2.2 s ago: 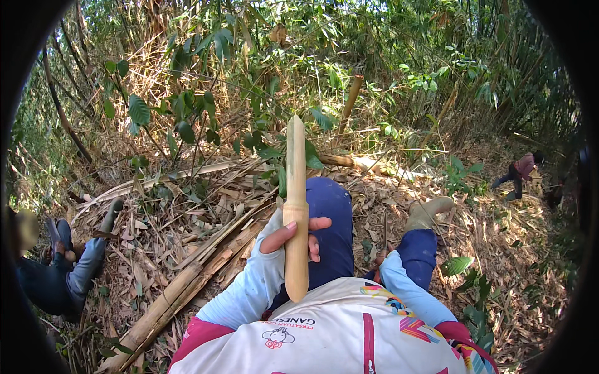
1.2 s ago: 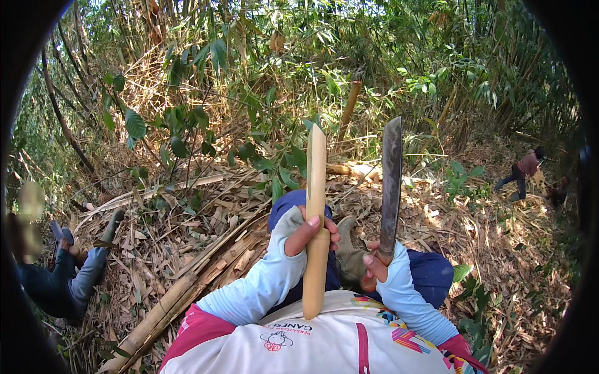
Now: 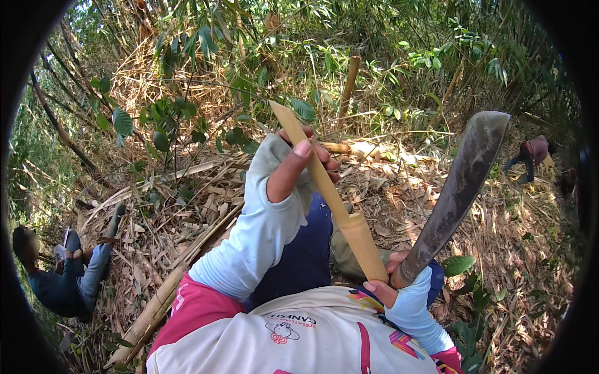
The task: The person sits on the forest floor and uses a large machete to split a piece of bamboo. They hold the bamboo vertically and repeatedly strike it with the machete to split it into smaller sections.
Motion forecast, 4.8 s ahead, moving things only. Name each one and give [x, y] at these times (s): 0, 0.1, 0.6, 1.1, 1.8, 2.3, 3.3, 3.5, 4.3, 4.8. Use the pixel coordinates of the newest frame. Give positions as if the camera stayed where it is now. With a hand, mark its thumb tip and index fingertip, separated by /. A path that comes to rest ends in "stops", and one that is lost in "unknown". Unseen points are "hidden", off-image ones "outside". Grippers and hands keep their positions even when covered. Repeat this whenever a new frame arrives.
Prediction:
carved pointed bamboo piece: [334, 201] [336, 192] [331, 178] [348, 167] [344, 169] [349, 181] [357, 186] [356, 185] [356, 173] [358, 170]
large steel machete: [453, 204] [462, 205] [426, 193] [403, 182] [409, 201] [416, 244] [323, 261] [320, 197] [396, 141] [392, 148]
left hand: [303, 141]/[308, 129] [316, 148]/[311, 128] [329, 168]/[323, 144] [352, 193]/[349, 161] [346, 198]/[354, 162] [359, 210]/[352, 166] [356, 225]/[358, 183] [353, 231]/[356, 178] [355, 228]/[344, 160] [349, 225]/[341, 151]
right hand: [368, 286]/[393, 257] [373, 283]/[399, 255] [360, 270]/[380, 241] [353, 259]/[360, 237] [379, 241]/[386, 231] [397, 274]/[405, 267] [398, 253]/[390, 224] [385, 251]/[387, 222] [366, 196]/[376, 182] [360, 195]/[368, 183]

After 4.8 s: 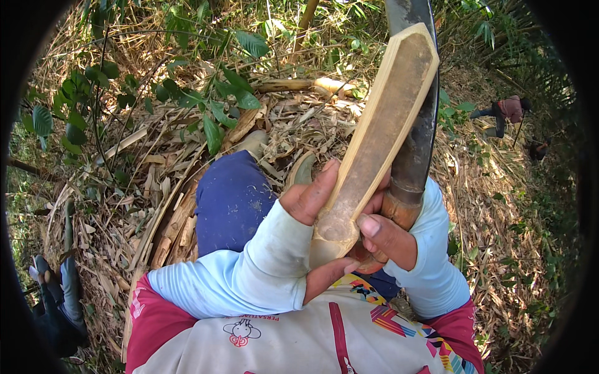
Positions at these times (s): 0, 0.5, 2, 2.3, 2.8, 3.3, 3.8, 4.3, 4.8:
carved pointed bamboo piece: [360, 173] [358, 175] [312, 206] [297, 216] [274, 248] [266, 230] [263, 227] stops
large steel machete: [419, 136] [425, 125] [428, 150] [374, 140] [250, 269] [234, 275] [231, 268] stops
left hand: [343, 257]/[342, 155] [346, 260]/[337, 154] [322, 230]/[342, 187] [306, 233]/[323, 195] [285, 285]/[298, 286] [274, 283]/[285, 286] [271, 281]/[282, 287] stops
right hand: [364, 219]/[370, 183] [363, 217]/[370, 178] [389, 229]/[406, 209] [376, 228]/[389, 204] [329, 255]/[314, 236] [307, 244]/[306, 233] [303, 242]/[304, 233] [302, 241]/[303, 231] [304, 240]/[307, 227]

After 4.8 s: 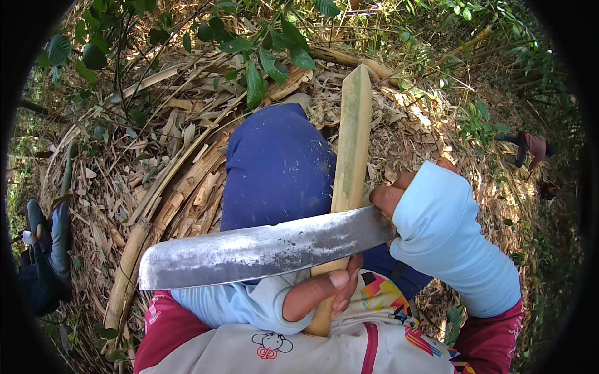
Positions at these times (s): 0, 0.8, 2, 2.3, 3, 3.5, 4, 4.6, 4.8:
large steel machete: [283, 247] [288, 269] [284, 255] [284, 254] [283, 234] [285, 241] [284, 246] [284, 236] [287, 166]
left hand: [356, 274]/[351, 278] [353, 275]/[349, 279] [352, 273]/[346, 276] [350, 274]/[345, 276] [353, 274]/[346, 272] [350, 274]/[356, 259] [348, 279]/[360, 239] [347, 275]/[360, 227] [345, 275]/[359, 227]
right hand: [386, 224]/[389, 210] [387, 235]/[391, 223] [386, 226]/[390, 214] [386, 226]/[392, 212] [386, 213]/[390, 200] [388, 217]/[389, 203] [390, 208]/[390, 197] [393, 203]/[389, 186] [393, 193]/[396, 164]

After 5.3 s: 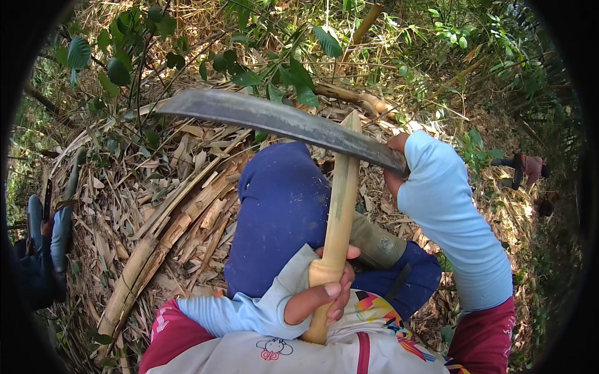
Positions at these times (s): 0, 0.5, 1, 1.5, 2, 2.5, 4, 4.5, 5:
carved pointed bamboo piece: [338, 228] [340, 230] [340, 222] [339, 227] [339, 223] [337, 228] [338, 242] [339, 239] [347, 223]
large steel machete: [295, 125] [284, 272] [283, 253] [286, 265] [288, 258] [290, 244] [283, 226] [286, 234] [286, 268]
left hand: [341, 285]/[354, 246] [346, 284]/[346, 285] [348, 286]/[344, 287] [348, 283]/[343, 284] [350, 284]/[343, 286] [344, 286]/[354, 247] [342, 257]/[354, 264] [351, 268]/[353, 236] [351, 272]/[348, 248]
right hand: [392, 176]/[389, 151] [374, 259]/[378, 248] [378, 242]/[377, 232] [381, 242]/[378, 233] [381, 235]/[377, 226] [382, 234]/[380, 213] [373, 244]/[373, 228] [371, 253]/[371, 227] [372, 253]/[373, 238]

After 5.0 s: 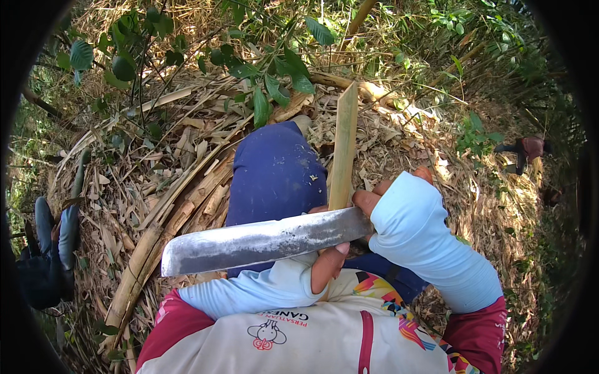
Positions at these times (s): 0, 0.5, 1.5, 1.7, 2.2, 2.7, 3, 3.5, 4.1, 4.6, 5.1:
large steel machete: [281, 238] [283, 235] [283, 218] [285, 229] [281, 234] [279, 210] [282, 209] [285, 197] [340, 41] [405, 130] [329, 151]
left hand: [345, 243]/[342, 220] [347, 246]/[341, 231] [346, 236]/[345, 234] [346, 234]/[344, 233] [345, 236]/[344, 237] [345, 241]/[344, 232] [345, 238]/[344, 230] [346, 242]/[342, 212] [340, 241]/[340, 209] [344, 238]/[354, 217] [349, 232]/[354, 212]
right hand: [364, 222]/[365, 207] [369, 218]/[372, 206] [374, 208]/[375, 198] [375, 211]/[375, 198] [372, 212]/[372, 203] [375, 201]/[371, 190] [375, 197]/[373, 185] [382, 180]/[378, 167] [393, 113]/[398, 103] [386, 197]/[394, 191] [398, 202]/[404, 177]

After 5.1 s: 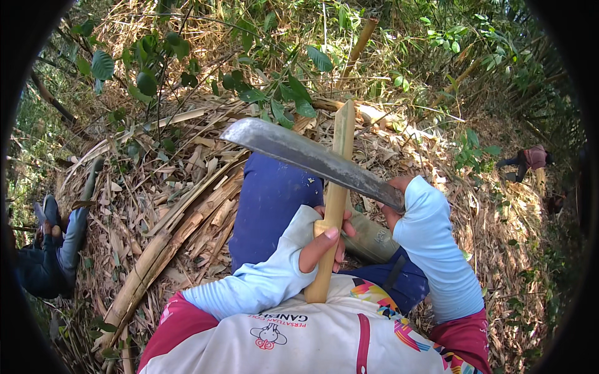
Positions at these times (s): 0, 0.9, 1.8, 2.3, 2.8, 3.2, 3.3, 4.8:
large steel machete: [323, 164] [289, 237] [295, 206] [296, 212] [297, 216] [293, 209] [292, 207] [371, 199]
left hand: [338, 227]/[345, 215] [338, 242]/[344, 237] [339, 242]/[346, 226] [339, 244]/[345, 227] [338, 245]/[345, 226] [335, 242]/[342, 224] [335, 241]/[342, 224] [331, 236]/[343, 220]
right hand: [386, 206]/[390, 184] [369, 225]/[369, 216] [376, 205]/[373, 194] [382, 202]/[377, 192] [381, 197]/[378, 186] [373, 197]/[372, 187] [373, 192]/[371, 185] [367, 229]/[375, 210]

